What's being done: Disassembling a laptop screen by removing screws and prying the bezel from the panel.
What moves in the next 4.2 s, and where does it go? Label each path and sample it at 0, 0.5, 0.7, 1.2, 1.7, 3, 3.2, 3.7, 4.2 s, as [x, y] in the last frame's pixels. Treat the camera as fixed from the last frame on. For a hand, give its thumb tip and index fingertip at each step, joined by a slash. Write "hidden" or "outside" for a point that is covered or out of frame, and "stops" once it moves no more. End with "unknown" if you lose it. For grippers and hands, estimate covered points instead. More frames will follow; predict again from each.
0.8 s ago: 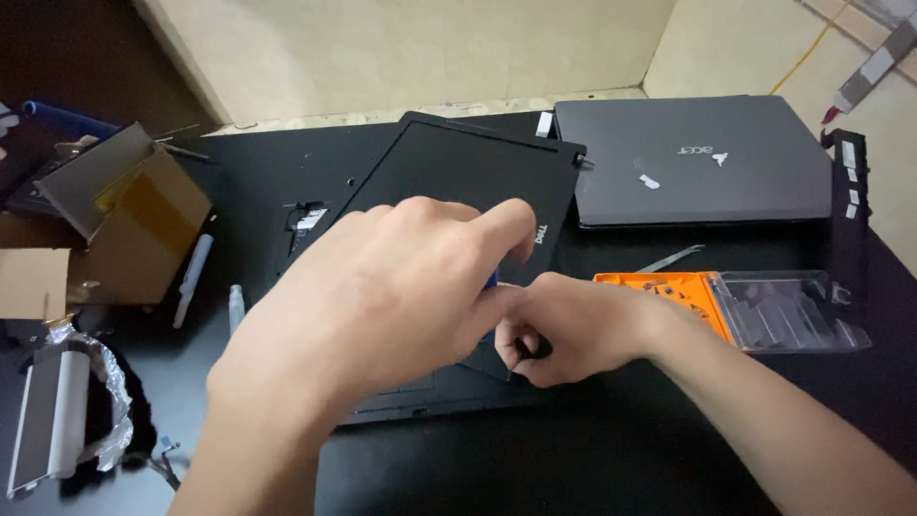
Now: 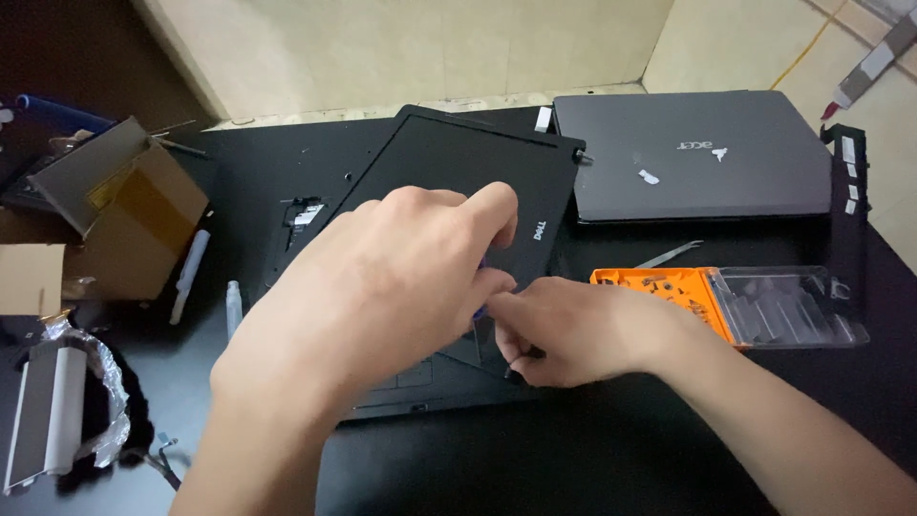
blue-handled screwdriver: [480, 305] [479, 296] [470, 295] [469, 294] [469, 302] [464, 300] [466, 300] [464, 300] [460, 310]
right hand: [526, 364]/[517, 355] [525, 369]/[515, 359] [518, 364]/[493, 342] [525, 369]/[494, 347] [522, 371]/[498, 344] [584, 304]/[561, 269] [664, 247]/[647, 225] [639, 271]/[610, 248] [518, 333]/[526, 301]

